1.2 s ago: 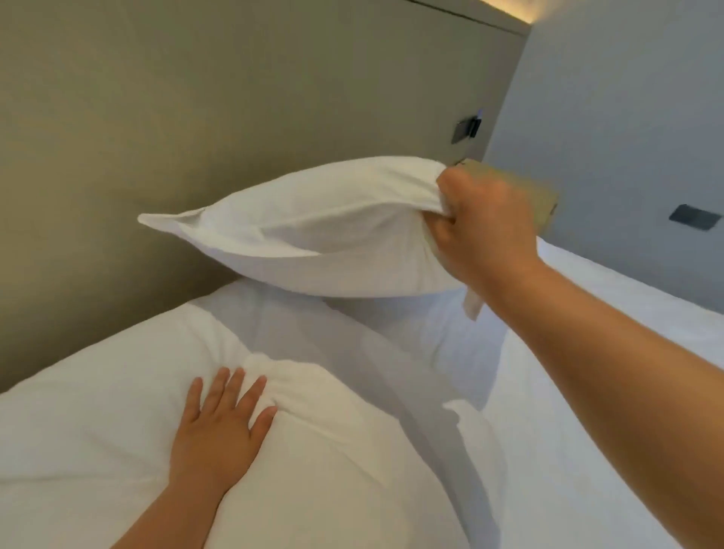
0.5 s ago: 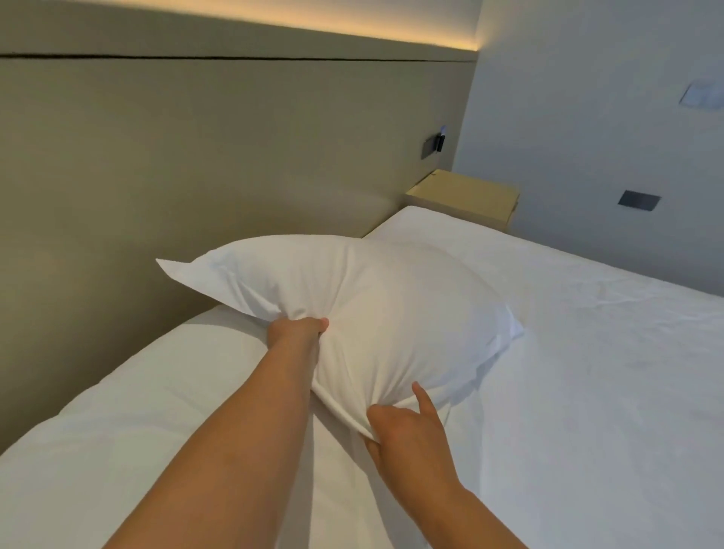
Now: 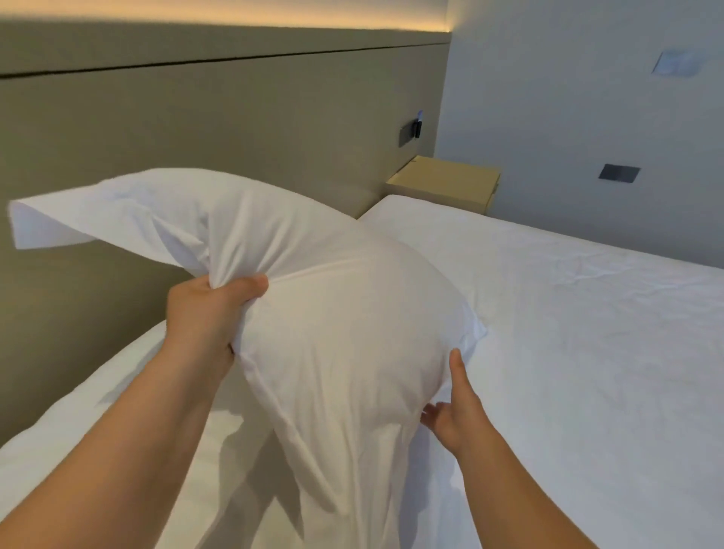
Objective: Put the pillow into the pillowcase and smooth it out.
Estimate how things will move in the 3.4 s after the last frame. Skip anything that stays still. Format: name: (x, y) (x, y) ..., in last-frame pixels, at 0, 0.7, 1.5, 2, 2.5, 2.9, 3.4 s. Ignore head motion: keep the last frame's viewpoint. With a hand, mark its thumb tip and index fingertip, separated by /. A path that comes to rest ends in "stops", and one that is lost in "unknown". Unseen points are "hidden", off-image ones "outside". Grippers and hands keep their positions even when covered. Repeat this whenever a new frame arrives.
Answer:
white pillow in pillowcase: (328, 311) (37, 524) outside outside outside outside outside
left hand: (266, 283)/(260, 274) outside outside outside unknown
right hand: (441, 336)/(430, 361) (231, 518)/(317, 457) (127, 542)/(267, 498) (160, 521)/(288, 484) outside/(227, 548) outside outside

